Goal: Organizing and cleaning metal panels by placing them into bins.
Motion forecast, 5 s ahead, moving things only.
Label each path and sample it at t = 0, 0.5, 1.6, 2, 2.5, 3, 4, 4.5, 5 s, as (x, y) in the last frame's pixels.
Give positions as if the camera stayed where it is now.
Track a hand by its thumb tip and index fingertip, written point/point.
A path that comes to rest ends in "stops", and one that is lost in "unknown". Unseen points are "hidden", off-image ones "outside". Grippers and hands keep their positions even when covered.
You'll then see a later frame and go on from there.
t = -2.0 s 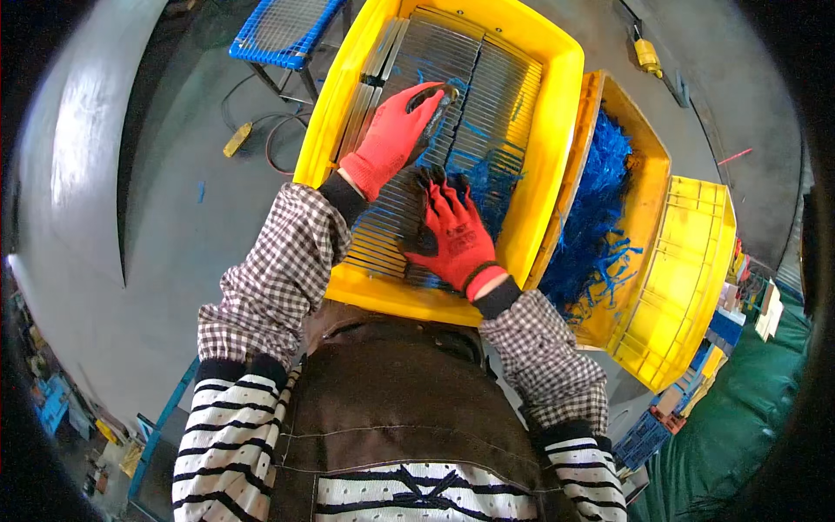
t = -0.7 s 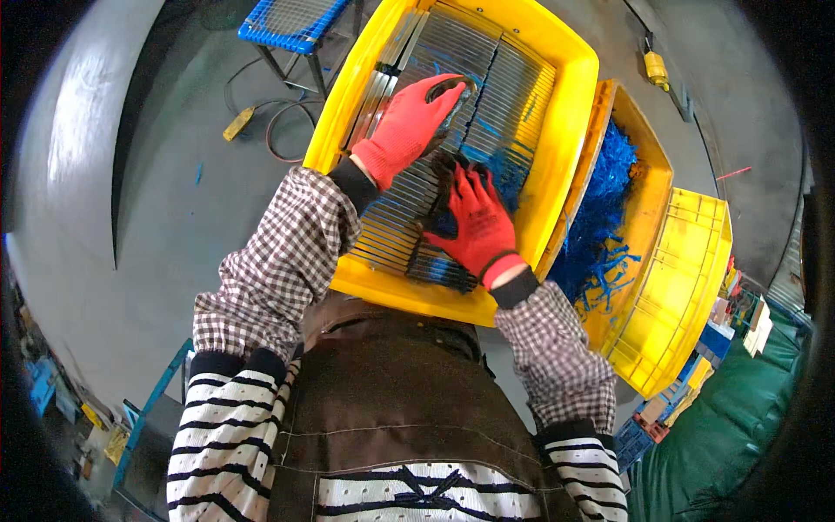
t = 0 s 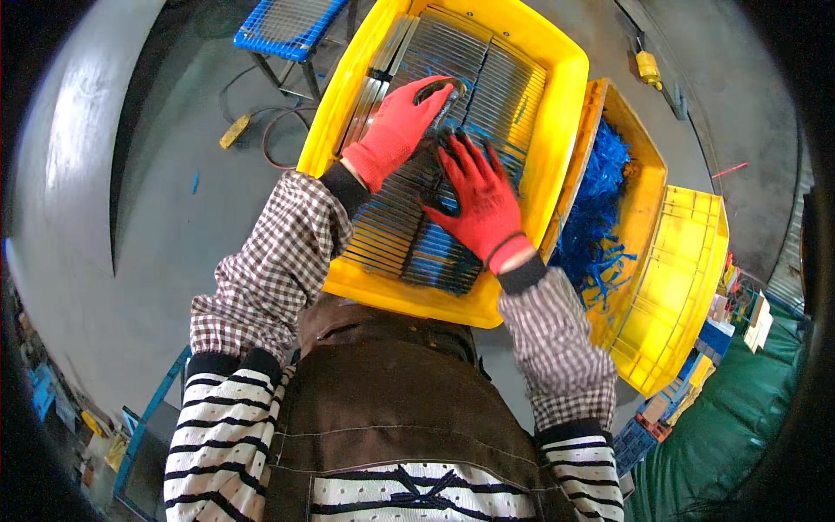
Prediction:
bunch of blue plastic film strips: (509, 170) (484, 141) (494, 167) (486, 161) (474, 191) (466, 185) (506, 234) (495, 218) (497, 210)
left hand: (452, 91)/(453, 81) (448, 91)/(447, 79) (457, 92)/(455, 81) (457, 92)/(454, 82) (453, 87)/(452, 76) (461, 85)/(457, 74) (468, 136)/(456, 90) (413, 190)/(435, 127) (422, 192)/(439, 134)
right hand: (437, 207)/(462, 154) (457, 200)/(469, 159) (456, 223)/(461, 182) (457, 192)/(469, 177) (454, 182)/(482, 161) (461, 186)/(470, 158) (513, 258)/(504, 251) (489, 255)/(481, 242) (480, 251)/(475, 244)

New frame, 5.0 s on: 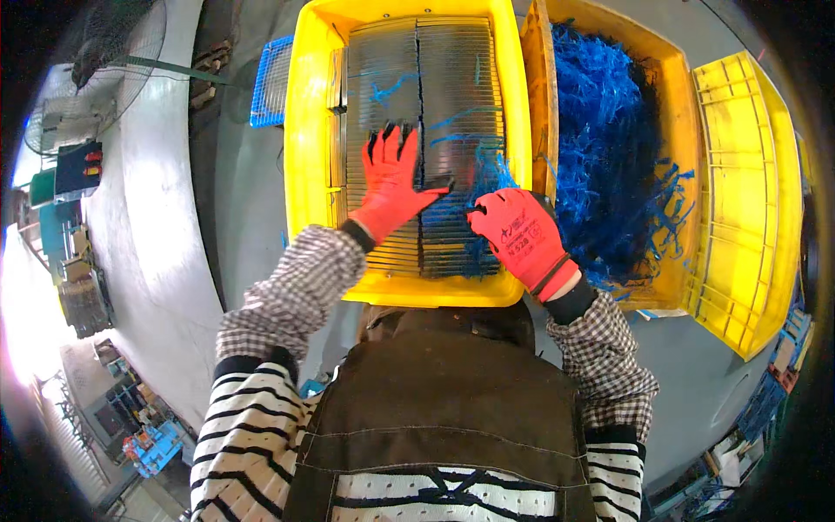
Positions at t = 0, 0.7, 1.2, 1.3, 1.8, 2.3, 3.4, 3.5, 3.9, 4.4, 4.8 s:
bunch of blue plastic film strips: (491, 180) (492, 182) (484, 173) (483, 156) (481, 167) (488, 175) (465, 166) (474, 172) (476, 175) (487, 180) (489, 176)
left hand: (431, 190)/(417, 132) (450, 190)/(413, 126) (409, 154)/(385, 119) (416, 151)/(394, 116) stops
right hand: (489, 227)/(480, 221) (491, 227)/(478, 212) (478, 219)/(461, 200) (456, 214)/(437, 195) (457, 229)/(440, 206) (476, 227)/(458, 208) (463, 225)/(442, 216) (479, 233)/(456, 224) (483, 238)/(453, 227) (503, 230)/(476, 216) (505, 214)/(478, 207)

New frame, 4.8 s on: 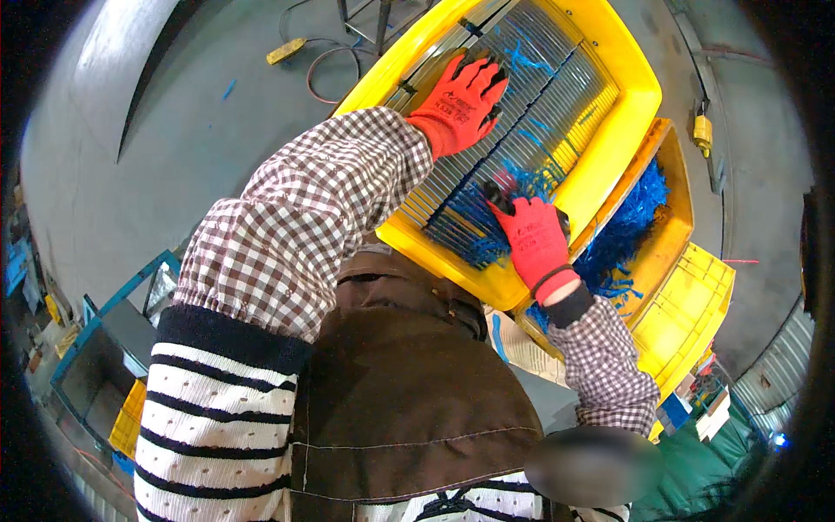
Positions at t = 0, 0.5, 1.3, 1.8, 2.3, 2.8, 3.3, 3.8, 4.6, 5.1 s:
bunch of blue plastic film strips: (527, 189) (527, 195) (531, 193) (536, 187) (531, 181) (525, 171) (523, 168) (521, 184) (526, 177) (522, 184)
right hand: (516, 227)/(496, 203) (523, 237)/(505, 220) (522, 234)/(506, 214) (520, 227)/(514, 222) (507, 229)/(490, 207) (493, 222)/(478, 208) (483, 226)/(459, 204) (490, 249)/(466, 222) (489, 221)/(475, 203) (490, 223)/(489, 214)

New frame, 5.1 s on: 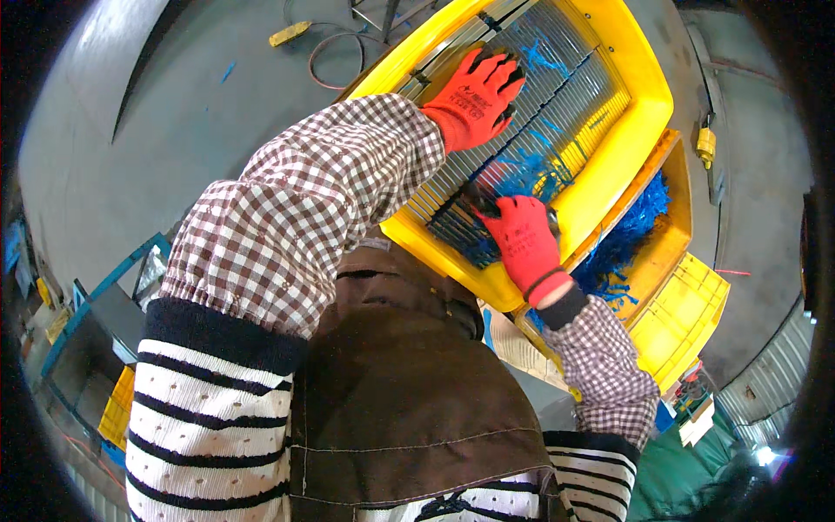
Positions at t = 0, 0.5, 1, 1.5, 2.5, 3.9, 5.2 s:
bunch of blue plastic film strips: (527, 183) (531, 188) (520, 189) (521, 204) (534, 185) (536, 191) (535, 196)
right hand: (493, 220)/(491, 210) (504, 239)/(503, 231) (496, 243)/(487, 234) (505, 249)/(498, 237) (468, 231)/(491, 211) (493, 246)/(504, 224) (464, 245)/(478, 222)

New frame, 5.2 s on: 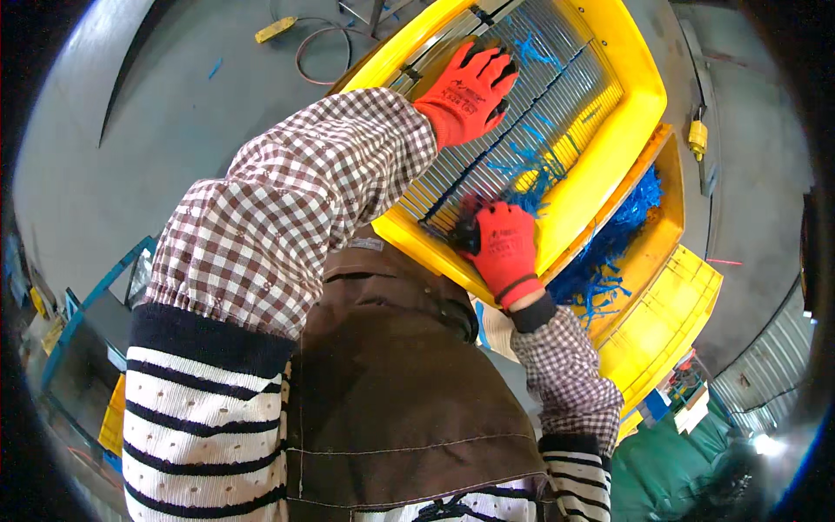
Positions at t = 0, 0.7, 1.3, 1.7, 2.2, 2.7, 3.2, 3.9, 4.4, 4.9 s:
bunch of blue plastic film strips: (530, 192) (528, 193) (530, 190) (528, 194) (531, 192) (518, 195) (520, 207) (535, 176) (499, 179) (548, 136)
right hand: (458, 241)/(472, 219) (431, 222)/(453, 191) (455, 241)/(466, 213) (449, 225)/(454, 207) (458, 234)/(462, 209) (486, 250)/(486, 220) (491, 251)/(491, 250) (521, 201)/(521, 176) (510, 194)/(501, 172) (563, 142)/(562, 134)

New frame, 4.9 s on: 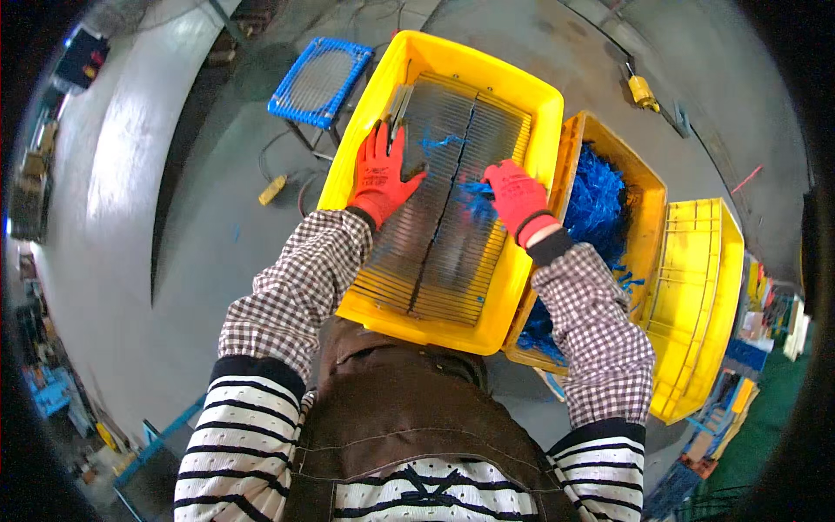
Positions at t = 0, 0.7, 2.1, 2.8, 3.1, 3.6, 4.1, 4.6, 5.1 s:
bunch of blue plastic film strips: (480, 196) (452, 253) (455, 189) (585, 257) (591, 298) (587, 307) (615, 307) (599, 288) hidden
small twisted blue film strip: (440, 142) (426, 200) (448, 186) hidden hidden hidden hidden hidden hidden
left hand: (425, 174)/(410, 130) (403, 223)/(411, 207) (430, 199)/(429, 176) (583, 280)/(594, 257) (589, 288)/(589, 275) (597, 288)/(582, 280) (574, 307)/(584, 281) (595, 293)/(605, 277) (583, 213)/(580, 239)
right hand: (494, 193)/(491, 186) (451, 262)/(458, 244) (466, 197)/(468, 184) (576, 266)/(574, 251) (588, 307)/(577, 286) (592, 323)/(586, 299) (615, 322)/(613, 303) (587, 305)/(614, 275) (580, 307)/(602, 279)

